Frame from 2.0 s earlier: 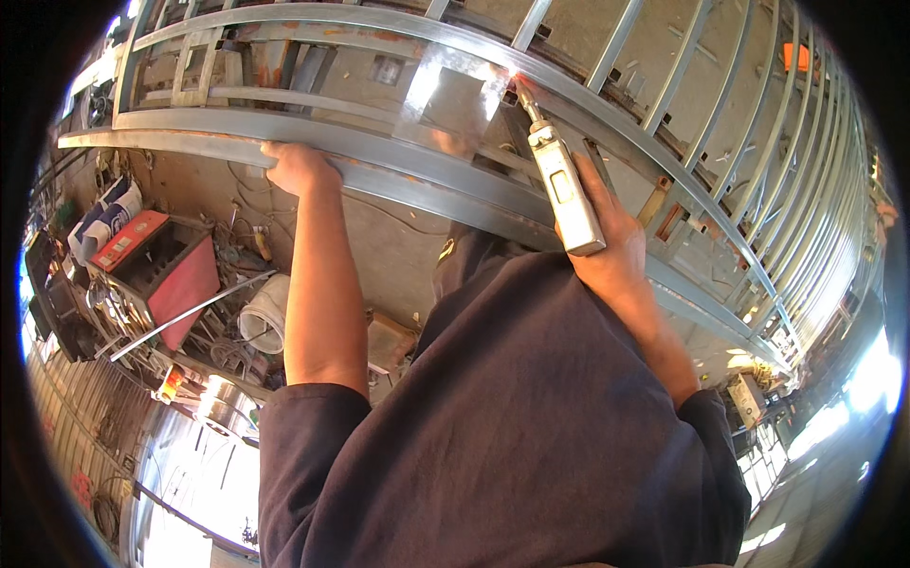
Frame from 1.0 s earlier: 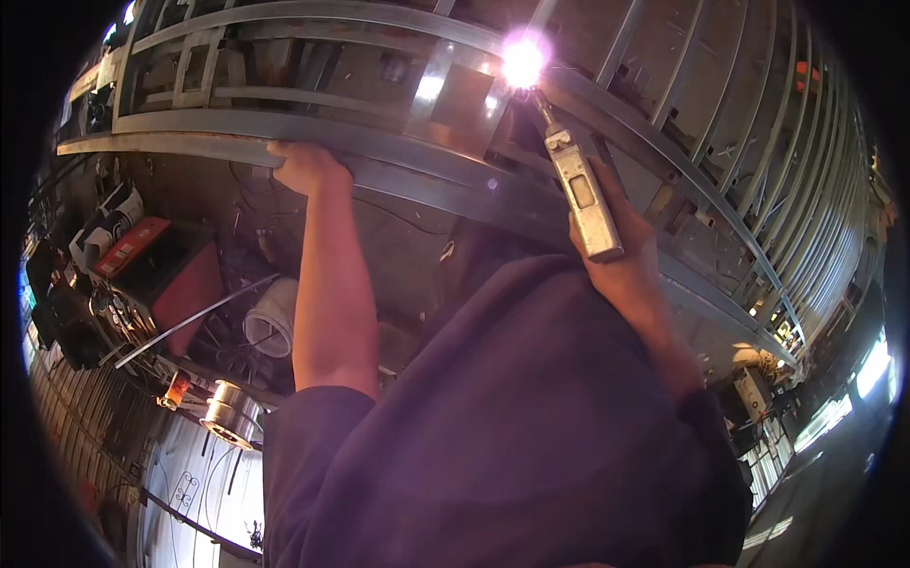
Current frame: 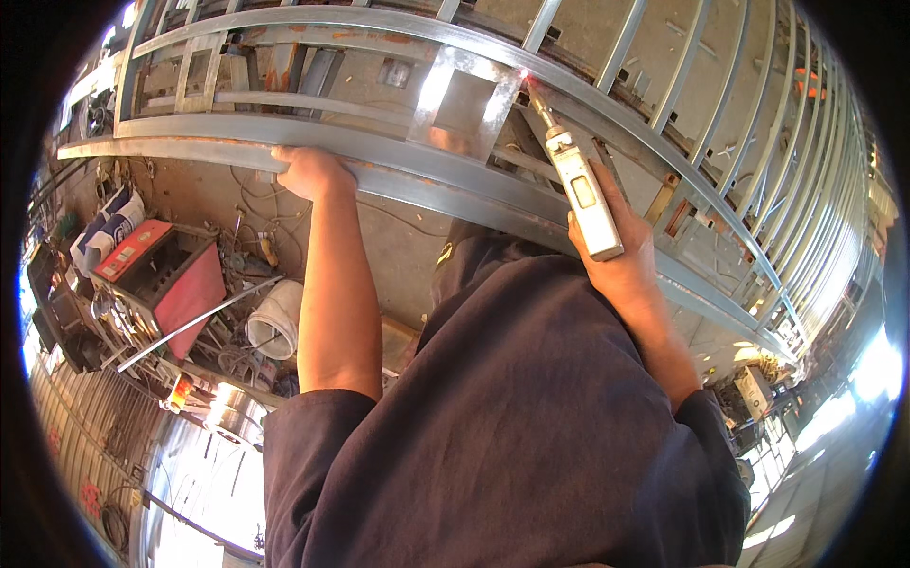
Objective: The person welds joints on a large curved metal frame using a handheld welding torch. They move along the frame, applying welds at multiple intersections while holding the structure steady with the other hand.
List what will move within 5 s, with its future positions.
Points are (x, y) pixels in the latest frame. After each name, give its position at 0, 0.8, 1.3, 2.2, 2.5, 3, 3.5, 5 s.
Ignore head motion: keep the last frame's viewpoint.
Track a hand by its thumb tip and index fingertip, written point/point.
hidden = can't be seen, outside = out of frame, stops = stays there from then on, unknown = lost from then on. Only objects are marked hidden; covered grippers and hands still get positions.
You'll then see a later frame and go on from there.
handheld laser welding torch: (582, 196) (585, 202) (612, 224) (608, 200) (607, 198) (647, 215) (714, 224) (597, 168)
right hand: (572, 219)/(593, 161) (573, 230)/(595, 172) (596, 254)/(618, 200) (595, 231)/(604, 180) (594, 232)/(603, 183) (624, 252)/(631, 214) (713, 268)/(705, 223) (590, 195)/(605, 142)

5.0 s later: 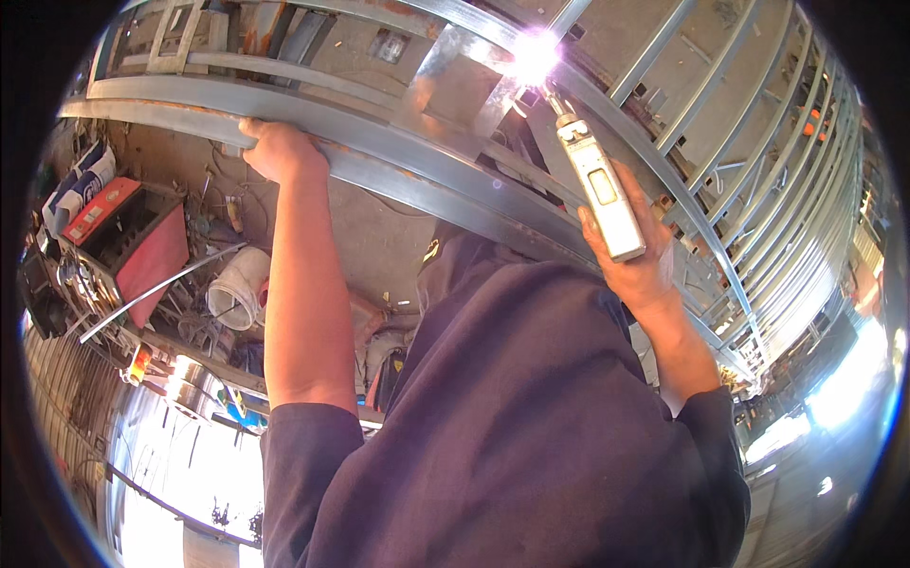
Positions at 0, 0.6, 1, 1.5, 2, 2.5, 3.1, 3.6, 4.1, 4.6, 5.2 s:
handheld laser welding torch: (599, 187) (594, 186) (591, 187) (592, 189) (591, 188) (592, 202) (588, 194) (583, 194) (578, 193) stops

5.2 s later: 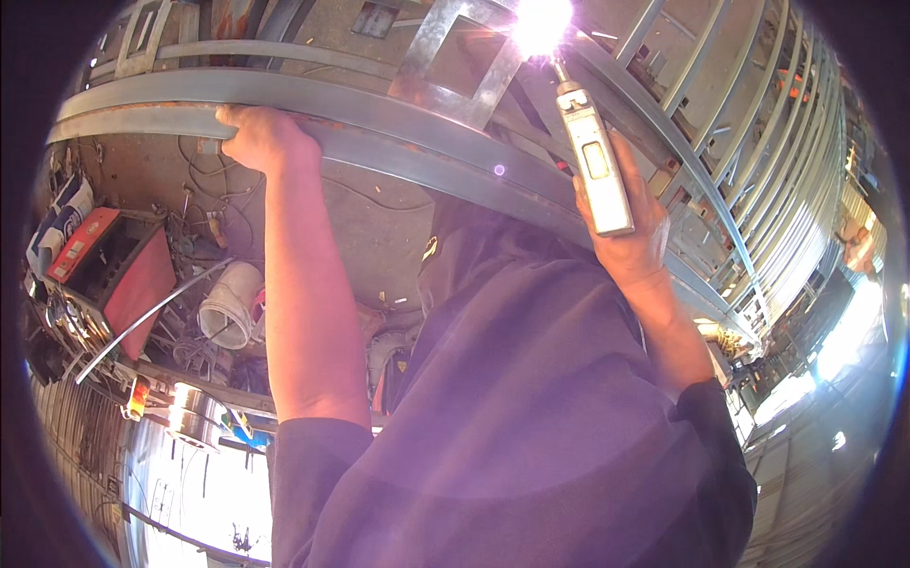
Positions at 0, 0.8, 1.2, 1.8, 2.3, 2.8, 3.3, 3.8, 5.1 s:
handheld laser welding torch: (593, 159) (594, 163) (598, 167) (653, 200) (651, 180) (649, 178) (655, 174) (769, 298) hidden
thick black wrapped torch cable: hidden hidden hidden hidden hidden hidden hidden (634, 340) (547, 357)
left hand: (221, 105)/(240, 108) (220, 107)/(227, 121) (221, 108)/(233, 122) (219, 108)/(234, 121) (220, 109)/(235, 121) (220, 108)/(234, 117) (219, 107)/(233, 115) (215, 101)/(239, 110) (387, 271)/(394, 260)
right hand: (580, 180)/(613, 132) (582, 187)/(615, 137) (585, 191)/(617, 142) (626, 231)/(651, 174) (630, 217)/(651, 159) (629, 212)/(648, 156) (628, 213)/(639, 190) (743, 343)/(746, 296) unknown

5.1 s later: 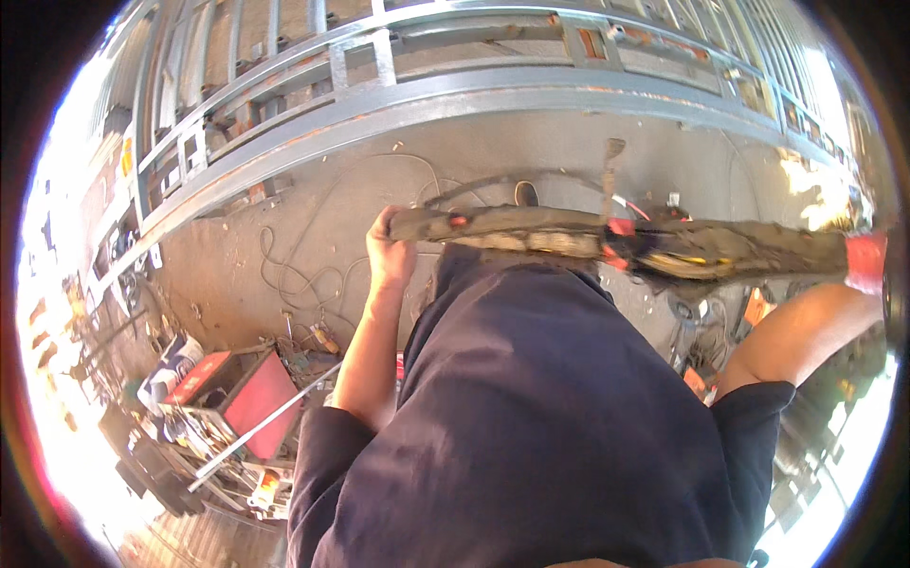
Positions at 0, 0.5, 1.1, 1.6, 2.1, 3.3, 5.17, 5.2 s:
handheld laser welding torch: hidden hidden hidden (392, 14) (389, 18) outside outside outside
thick black wrapped torch cable: (611, 241) (547, 152) (603, 132) (605, 139) (616, 129) (573, 165) stops
left hand: (412, 228)/(412, 215) (493, 281)/(479, 265) (514, 223)/(506, 216) (527, 220)/(518, 213) (533, 212)/(524, 206) (534, 193)/(535, 191) stops

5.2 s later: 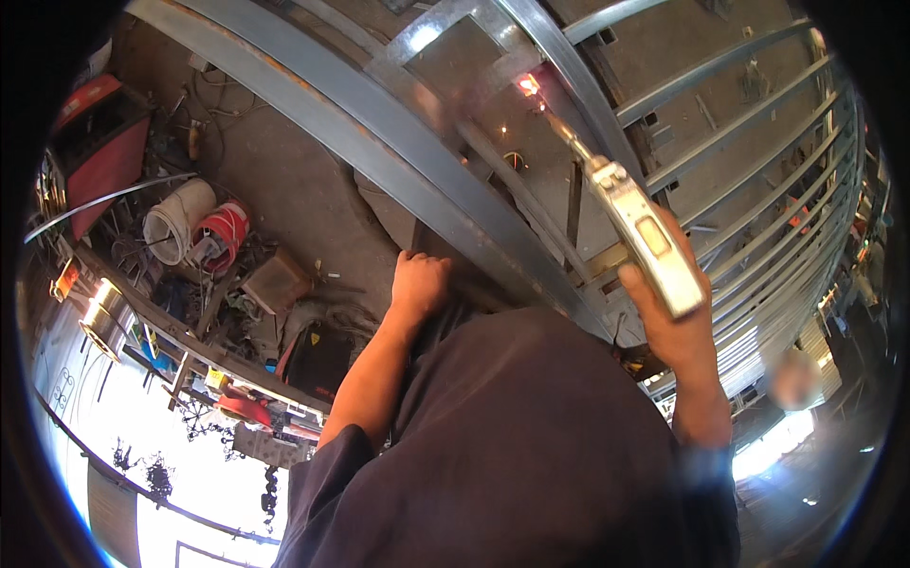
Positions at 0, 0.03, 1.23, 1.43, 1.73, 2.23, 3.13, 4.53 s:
handheld laser welding torch: (644, 234) (650, 236) (545, 76) (544, 77) (542, 79) (548, 87) (601, 174) (604, 184)
thick black wrapped torch cable: (486, 295) (486, 295) (494, 302) (493, 302) (491, 301) (490, 300) (476, 299) (619, 344)
left hand: (438, 283)/(444, 272) (438, 283)/(444, 271) (420, 288)/(424, 275) (419, 289)/(423, 275) (418, 288)/(423, 275) (420, 287)/(422, 275) (424, 279)/(429, 271) (436, 282)/(431, 271)
right hand: (622, 269)/(648, 206) (625, 274)/(650, 210) (540, 108)/(528, 93) (540, 108)/(527, 92) (534, 113)/(528, 96) (537, 122)/(531, 102) (600, 214)/(590, 182) (596, 222)/(586, 185)

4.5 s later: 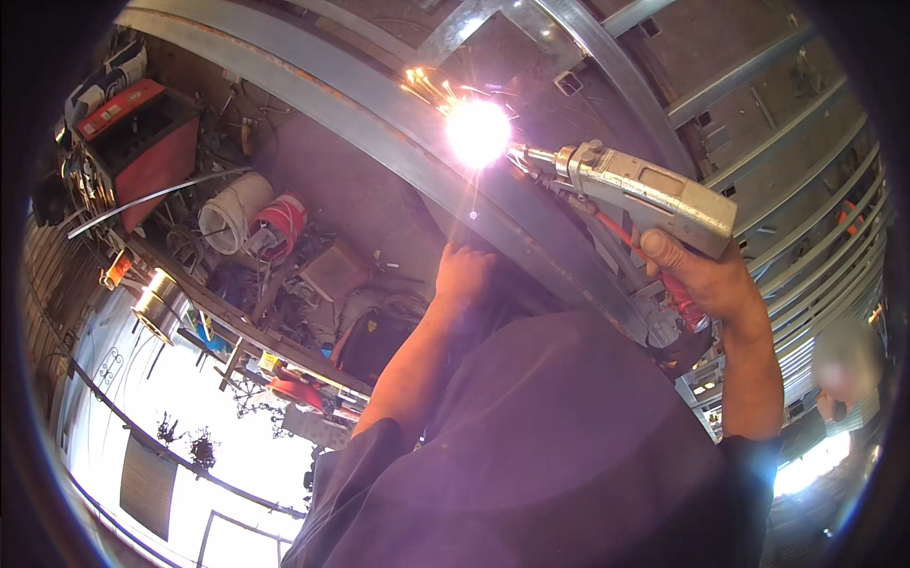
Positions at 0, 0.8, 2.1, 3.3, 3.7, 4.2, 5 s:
handheld laser welding torch: (653, 195) (799, 138) (788, 254) (774, 246) (777, 252) (775, 257) (770, 297)
thick black wrapped torch cable: (668, 355) (650, 342) (739, 381) (739, 376) (742, 378) (738, 378) (733, 389)
left hand: (489, 281)/(485, 270) (503, 300)/(510, 289) (747, 157)/(737, 124) (726, 126)/(706, 102) (727, 125)/(707, 101) (729, 122)/(708, 99) (753, 187)/(744, 165)
right hand: (641, 238)/(635, 194) (808, 174)/(776, 157) (792, 285)/(772, 252) (772, 273)/(758, 243) (775, 279)/(761, 247) (773, 281)/(758, 249) (768, 322)/(754, 291)

